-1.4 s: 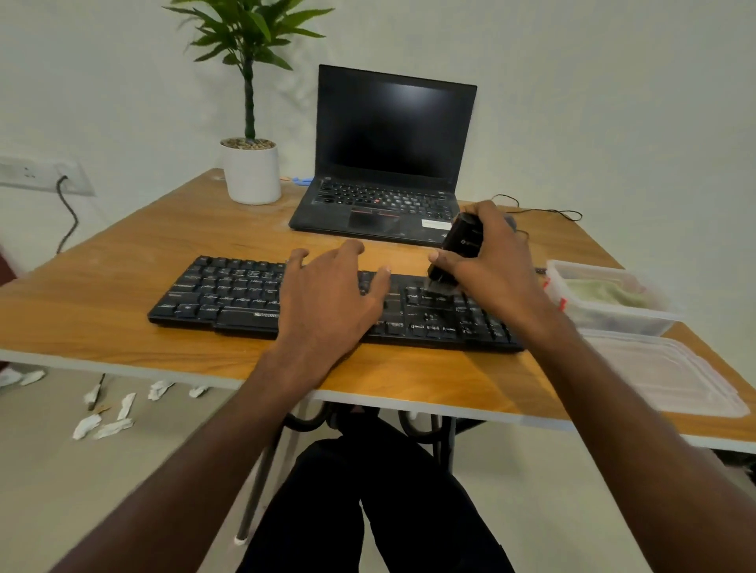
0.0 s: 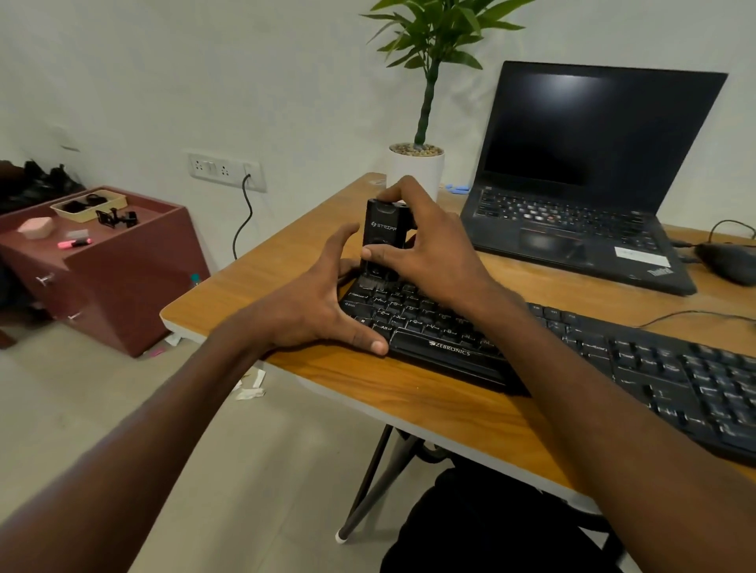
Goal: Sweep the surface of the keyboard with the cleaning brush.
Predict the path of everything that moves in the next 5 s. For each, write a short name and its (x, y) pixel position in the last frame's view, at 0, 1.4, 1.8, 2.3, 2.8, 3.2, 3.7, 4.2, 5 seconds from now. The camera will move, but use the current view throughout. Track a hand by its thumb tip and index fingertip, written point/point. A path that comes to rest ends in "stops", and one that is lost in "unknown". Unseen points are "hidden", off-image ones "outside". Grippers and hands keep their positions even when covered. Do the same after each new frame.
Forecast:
black cleaning brush: (383, 242) (371, 240) (382, 244) (372, 245) (399, 239) (413, 240) (398, 242) (432, 249) (447, 253)
left hand: (383, 353)/(368, 222) (381, 349)/(369, 230) (382, 349)/(370, 232) (380, 348)/(370, 232) (379, 347)/(370, 238) (381, 349)/(371, 242) (381, 348)/(373, 240) (378, 350)/(374, 245) (378, 352)/(374, 247)
right hand: (365, 247)/(384, 200) (367, 249)/(366, 195) (378, 248)/(375, 201) (373, 252)/(365, 204) (397, 242)/(399, 191) (405, 241)/(404, 193) (397, 254)/(384, 204) (420, 249)/(414, 206) (447, 260)/(430, 212)

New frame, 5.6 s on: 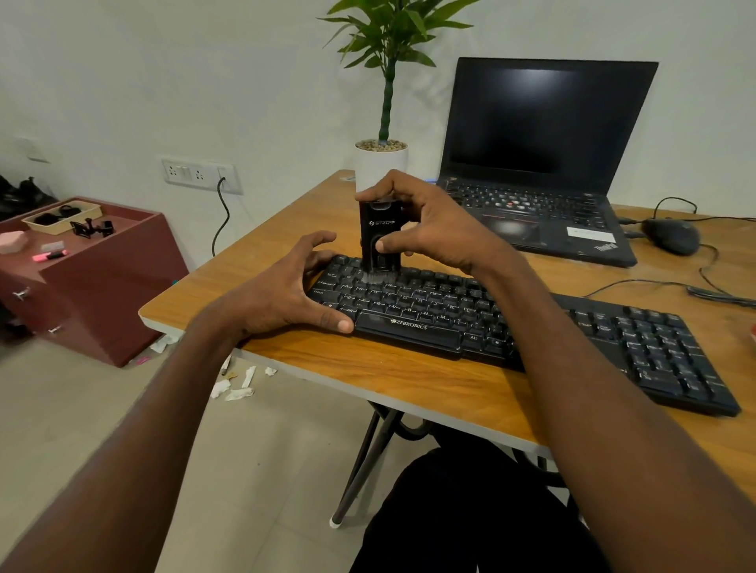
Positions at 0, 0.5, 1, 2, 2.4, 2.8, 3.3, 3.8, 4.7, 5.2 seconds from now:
black cleaning brush: (380, 237) (378, 236) (416, 230) (445, 240) (438, 245) (443, 246) (463, 254) (484, 253) (499, 259) (485, 257)
left hand: (345, 331)/(340, 238) (344, 331)/(342, 240) (351, 269)/(343, 239) (376, 268)/(387, 261) (379, 267)/(389, 261) (378, 268)/(389, 260) (379, 267)/(388, 258) (378, 267)/(390, 261) (382, 268)/(391, 261) (424, 264)/(428, 254)
right hand: (385, 246)/(370, 202) (376, 238)/(371, 199) (412, 231)/(400, 182) (440, 258)/(439, 202) (432, 263)/(429, 208) (437, 262)/(430, 210) (456, 263)/(444, 218) (472, 256)/(462, 211) (483, 270)/(474, 221) (479, 264)/(467, 209)

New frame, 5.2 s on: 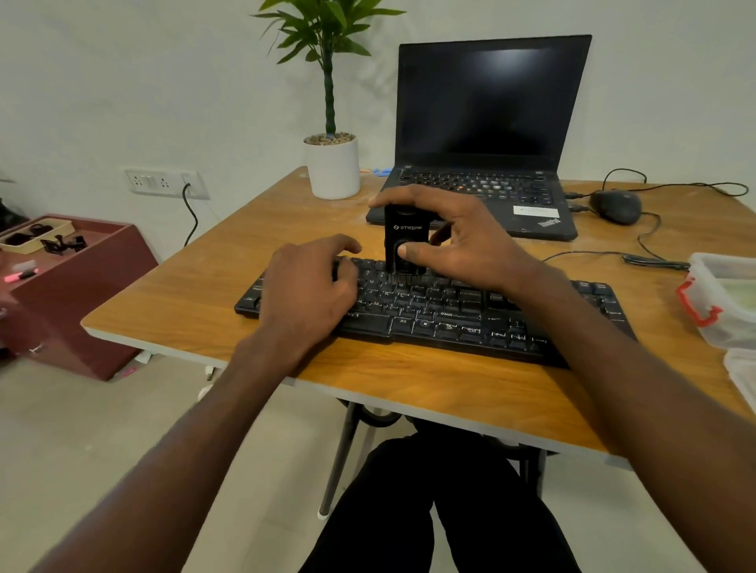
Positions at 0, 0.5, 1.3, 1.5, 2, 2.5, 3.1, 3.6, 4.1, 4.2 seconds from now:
black cleaning brush: (406, 241) (426, 235) (446, 230) (423, 246) (431, 248) (475, 237) (492, 238) (498, 239) (528, 248) (541, 247)
left hand: (351, 253)/(361, 242) (370, 262)/(377, 252) (362, 267)/(374, 259) (361, 269)/(375, 259) (360, 269)/(374, 258) (371, 260)/(380, 237) (425, 275)/(418, 233) (412, 273)/(407, 246) stops
right hand: (401, 248)/(383, 194) (412, 241)/(399, 196) (428, 229)/(420, 202) (414, 247)/(401, 225) (416, 247)/(403, 231) (462, 227)/(455, 200) (475, 234)/(468, 212) (487, 235)/(481, 218) (509, 237)/(501, 229) (514, 233)/(507, 227)

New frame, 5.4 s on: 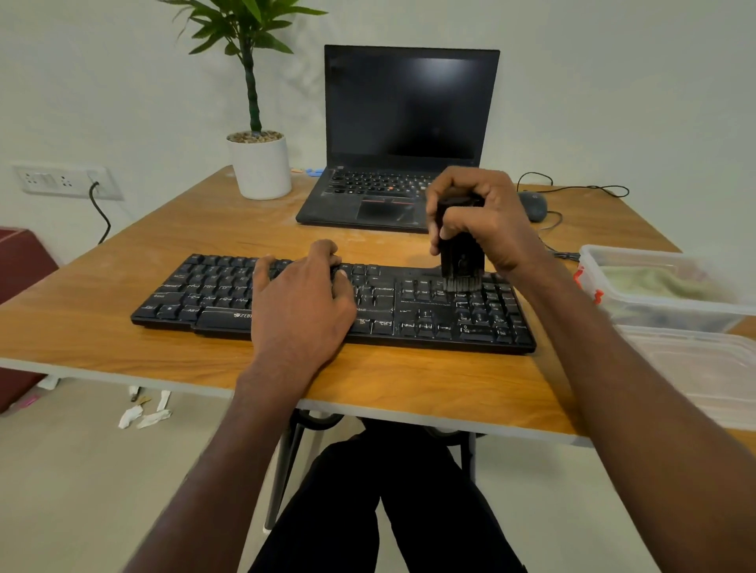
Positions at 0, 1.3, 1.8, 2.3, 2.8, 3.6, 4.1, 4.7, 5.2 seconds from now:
black cleaning brush: (459, 241) (495, 240) (501, 246) (521, 240) (520, 235) (531, 233) (509, 243) (538, 224) (310, 214)
left hand: (339, 268)/(334, 249) (394, 264)/(388, 259) (393, 264)/(388, 261) (393, 268)/(387, 269) (396, 269)/(391, 273) (394, 269)/(389, 270) (390, 270)/(387, 269) (331, 252)/(337, 235) (150, 240)/(168, 237)
right hand: (439, 231)/(430, 218) (473, 246)/(488, 200) (472, 250)/(490, 215) (490, 242)/(528, 200) (491, 235)/(518, 194) (500, 233)/(529, 197) (485, 243)/(509, 206) (515, 212)/(553, 184) (287, 190)/(296, 157)

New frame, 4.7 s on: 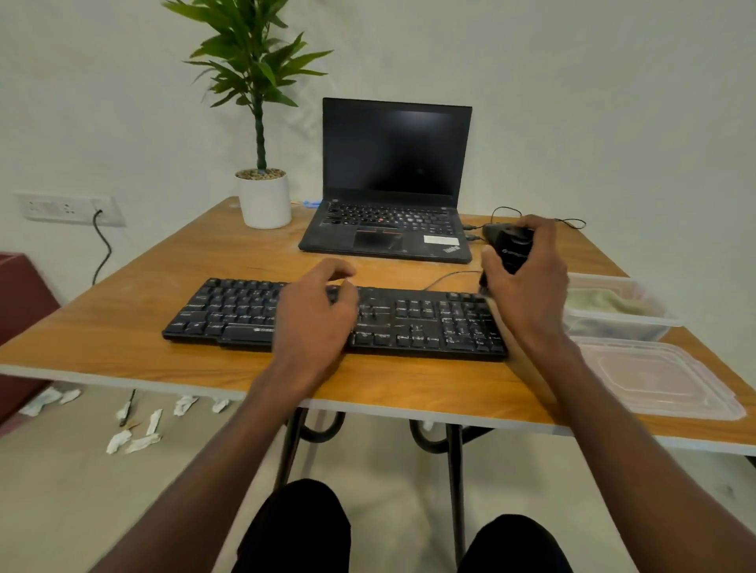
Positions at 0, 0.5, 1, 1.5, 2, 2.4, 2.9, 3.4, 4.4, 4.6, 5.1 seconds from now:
black cleaning brush: (506, 254) (321, 245) (210, 251) (201, 260) (216, 259) (219, 257) (246, 272) (297, 265) (217, 262) (221, 267) (301, 267)
left hand: (339, 277)/(343, 263) (186, 266)/(193, 263) (221, 352)/(211, 260) (220, 351)/(206, 259) (218, 350)/(201, 260) (216, 349)/(202, 261) (217, 351)/(207, 266) (216, 350)/(208, 267) (218, 350)/(209, 264) (217, 348)/(205, 263) (222, 331)/(208, 265)
right hand: (487, 245)/(516, 224) (303, 226)/(310, 200) (185, 253)/(188, 213) (188, 276)/(164, 226) (205, 266)/(170, 215) (214, 268)/(181, 216) (249, 284)/(205, 239) (295, 277)/(259, 235) (213, 273)/(186, 221) (228, 276)/(192, 234) (301, 276)/(271, 228)

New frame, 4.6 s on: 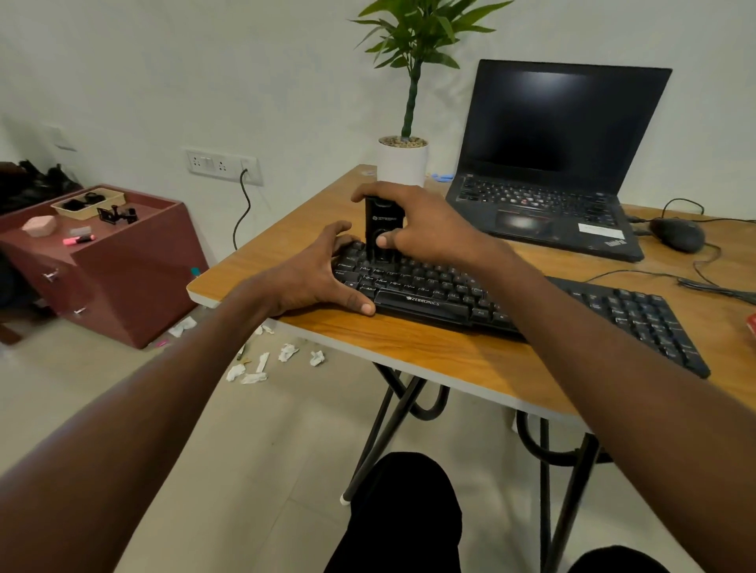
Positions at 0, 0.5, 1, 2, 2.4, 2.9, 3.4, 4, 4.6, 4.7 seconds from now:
black cleaning brush: (383, 232) (463, 241) (487, 250) (524, 255) (551, 260) (543, 265) (565, 258) (579, 268) (607, 282) (580, 277)
left hand: (368, 312)/(358, 227) (383, 296)/(361, 229) (426, 261)/(425, 254) (420, 264)/(423, 254) stops
right hand: (387, 242)/(361, 196) (461, 251)/(441, 196) (491, 258)/(470, 201) (533, 261)/(506, 214) (560, 258)/(531, 209) (557, 273)/(521, 228) (565, 271)/(535, 221) (586, 287)/(557, 233) (604, 286)/(568, 239) (583, 279)/(551, 232)

